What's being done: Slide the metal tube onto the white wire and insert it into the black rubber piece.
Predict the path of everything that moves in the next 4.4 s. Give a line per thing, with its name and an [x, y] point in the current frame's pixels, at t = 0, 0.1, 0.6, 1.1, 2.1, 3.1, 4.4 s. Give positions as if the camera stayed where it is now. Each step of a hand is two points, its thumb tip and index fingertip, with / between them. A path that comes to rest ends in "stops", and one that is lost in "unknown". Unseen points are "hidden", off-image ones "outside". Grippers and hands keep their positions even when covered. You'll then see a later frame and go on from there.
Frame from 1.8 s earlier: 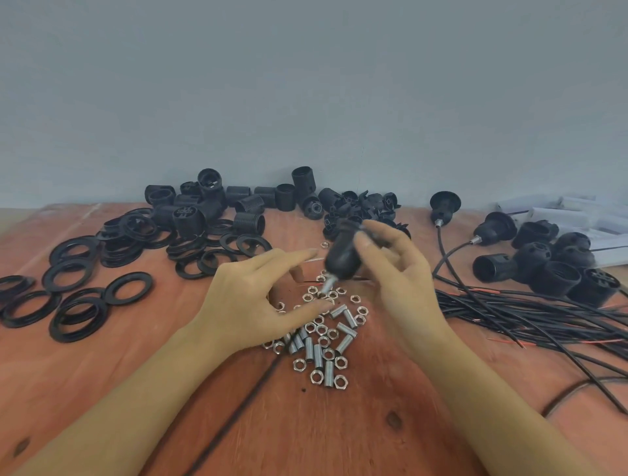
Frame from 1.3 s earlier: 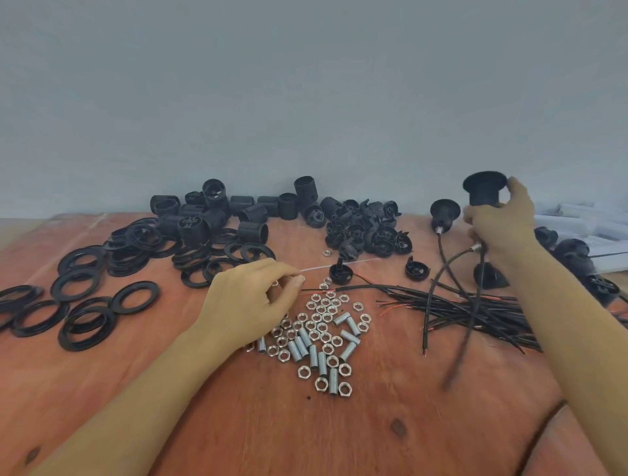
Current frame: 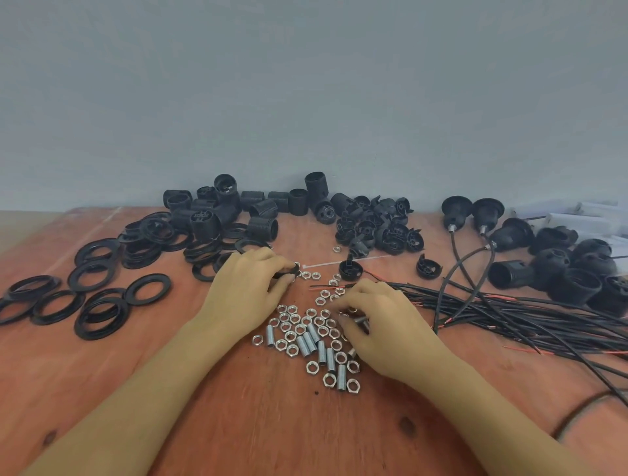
threaded metal tube: hidden hidden hidden hidden [353, 291] [353, 282] [350, 277]
left hand: [292, 274]/[293, 264] [295, 274]/[297, 265] [296, 282]/[303, 267] [332, 305]/[326, 300] [352, 304]/[343, 303] [346, 297]/[333, 301] [339, 280]/[344, 268]
right hand: [335, 312]/[323, 303] [332, 309]/[323, 303] [339, 312]/[351, 309] [343, 312]/[353, 312] [355, 292]/[350, 285] [357, 285]/[352, 276] [355, 280]/[347, 267]

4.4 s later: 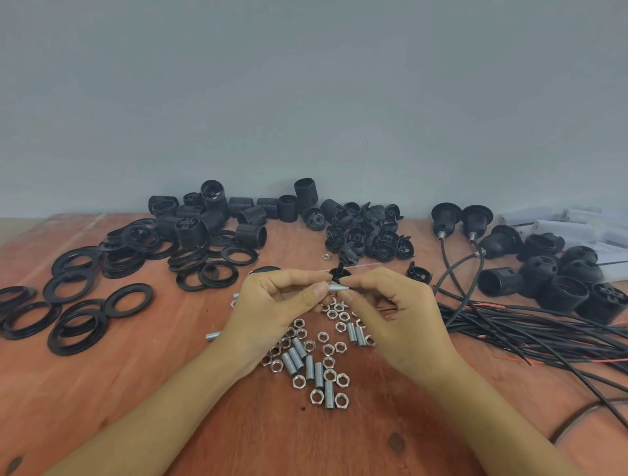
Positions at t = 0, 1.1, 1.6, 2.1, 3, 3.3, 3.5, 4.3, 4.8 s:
right hand: [342, 291]/[334, 277] [337, 283]/[338, 304] [333, 293]/[337, 303] [336, 288]/[334, 299] [353, 277]/[342, 259] [345, 283]/[332, 297] [337, 290]/[331, 289] [342, 282]/[331, 312] [339, 283]/[334, 325]

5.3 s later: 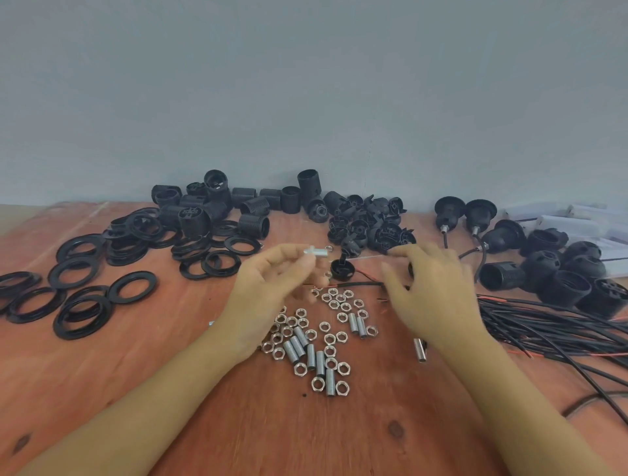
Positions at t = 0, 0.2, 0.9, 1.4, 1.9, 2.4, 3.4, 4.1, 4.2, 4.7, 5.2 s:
threaded metal tube: [317, 252] [291, 235] [304, 252] [330, 275] [329, 278] [329, 278] [346, 297] [324, 268] stops
silver hex nut: [311, 251] [310, 251] [306, 252] [333, 275] [332, 279] [332, 278] [351, 297] [328, 268] [325, 267] stops
black domed socket cap: [417, 267] [417, 267] [374, 251] [348, 272] [345, 278] [345, 278] [367, 300] [343, 270] [340, 268] stops
left hand: [316, 261]/[322, 258] [286, 238]/[303, 237] [302, 254]/[310, 253] [325, 280]/[336, 268] [325, 280]/[333, 274] [324, 280]/[333, 275] [340, 295]/[351, 278] [322, 273]/[330, 258] [319, 272]/[326, 258] stops
right hand: [381, 261]/[387, 254] [405, 269]/[412, 266] [379, 254]/[374, 259] [347, 293]/[352, 248] [339, 296]/[342, 262] [342, 299]/[346, 261] [375, 249]/[376, 327] [375, 249]/[344, 298] [379, 246]/[349, 302] [372, 253]/[362, 231] [367, 264]/[355, 238]

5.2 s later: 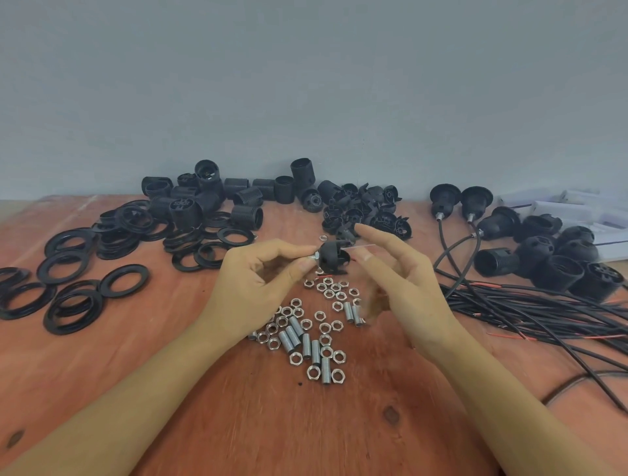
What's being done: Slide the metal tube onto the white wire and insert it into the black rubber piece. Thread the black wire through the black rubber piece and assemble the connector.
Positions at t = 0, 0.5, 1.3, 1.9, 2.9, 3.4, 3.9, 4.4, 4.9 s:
threaded metal tube: [314, 256] [328, 278] [292, 240] hidden hidden hidden hidden hidden hidden
silver hex nut: [317, 256] [332, 278] hidden hidden hidden hidden hidden hidden hidden
black domed socket cap: [332, 256] [347, 279] [308, 238] [344, 295] [294, 232] [315, 244] [320, 256] [342, 289] [349, 290]
black cable with red and black leads: hidden hidden [405, 282] [368, 279] [448, 196] [416, 234] [414, 234] [386, 243] [330, 309]
left hand: [312, 262]/[318, 247] [328, 278]/[334, 264] [290, 242]/[295, 230] [330, 277]/[343, 278] [272, 224]/[288, 222] [295, 249]/[309, 238] [301, 253]/[319, 243] [335, 298]/[350, 282] [336, 299]/[357, 282]
right hand: [361, 252]/[349, 226] [349, 254]/[344, 294] [381, 280]/[386, 272] [351, 270]/[345, 265] [428, 210]/[405, 227] [402, 221]/[379, 246] [391, 226]/[375, 249] [353, 257]/[340, 279] [359, 244]/[340, 266]

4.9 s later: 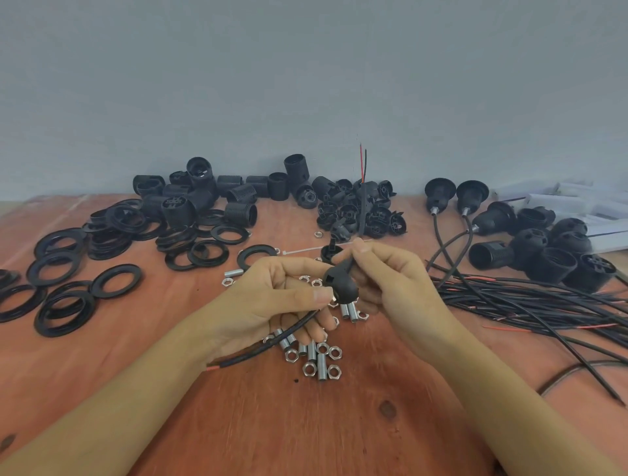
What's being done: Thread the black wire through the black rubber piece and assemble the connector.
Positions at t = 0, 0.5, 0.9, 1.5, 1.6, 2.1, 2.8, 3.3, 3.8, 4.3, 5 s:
black domed socket cap: [342, 286] [342, 286] [339, 283] [327, 281] [326, 287] [298, 265] [257, 247] [227, 241] [231, 243] [275, 268] [287, 288]
black cable with red and black leads: [324, 305] [295, 350] [325, 366] [282, 366] [267, 369] [241, 373] [228, 367] [219, 360] [219, 364] [231, 378] [232, 391]
black cylindrical socket body: [240, 214] [240, 214] [240, 214] [240, 214] [240, 214] [240, 214] [240, 214] [236, 207] [342, 215] [349, 257] [352, 262]
left hand: [329, 295]/[351, 278] [343, 304]/[345, 282] [350, 304]/[338, 277] [339, 280]/[333, 284] [333, 267]/[332, 290] [327, 260]/[309, 283] [279, 227]/[287, 245] [252, 224]/[254, 227] [264, 216]/[266, 225] [318, 249]/[322, 249] [325, 263]/[333, 256]
right hand: [352, 240]/[334, 262] [350, 249]/[342, 271] [350, 249]/[331, 264] [345, 254]/[344, 252] [340, 259]/[336, 256] [339, 255]/[343, 234] [334, 227]/[327, 223] [254, 223]/[244, 204] [350, 203]/[329, 203] [359, 225]/[321, 240] [361, 227]/[328, 258]

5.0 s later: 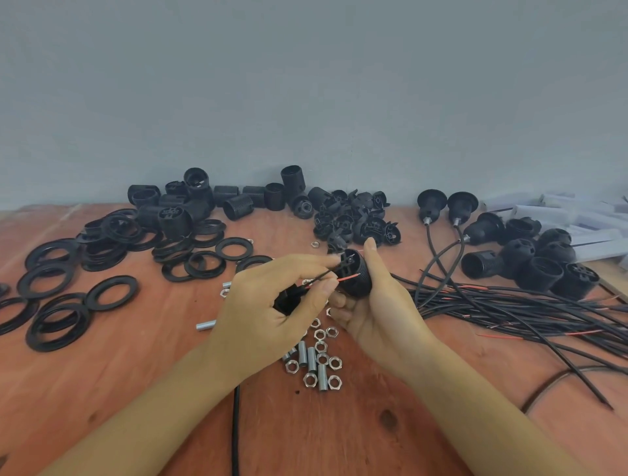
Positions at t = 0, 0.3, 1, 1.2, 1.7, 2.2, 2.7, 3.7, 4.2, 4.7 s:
black domed socket cap: [289, 299] [295, 309] [278, 288] [280, 291] [279, 287] [279, 289] [275, 284] stops
black cable with red and black leads: [237, 404] [233, 410] [233, 398] [228, 402] [227, 400] [215, 403] [216, 402] [213, 401] [212, 404] [208, 404]
black cylindrical socket body: [353, 273] [349, 273] [347, 272] [346, 275] [343, 275] [340, 275] [339, 271] [348, 269] [343, 271] [338, 270]
left hand: [327, 275]/[335, 268] [336, 288]/[339, 278] [312, 264]/[323, 260] [314, 268]/[322, 265] [318, 266]/[321, 265] [317, 267]/[317, 277] [312, 264]/[313, 271] [307, 257]/[310, 265] [312, 262]/[312, 271] [307, 263]/[305, 274]
right hand: [360, 239]/[328, 269] [354, 239]/[317, 268] [354, 243]/[325, 265] [350, 245]/[322, 265] [350, 244]/[325, 264] [349, 245]/[331, 264] [346, 251]/[328, 248] [362, 244]/[332, 244] [356, 246]/[326, 249] [353, 248]/[334, 235]

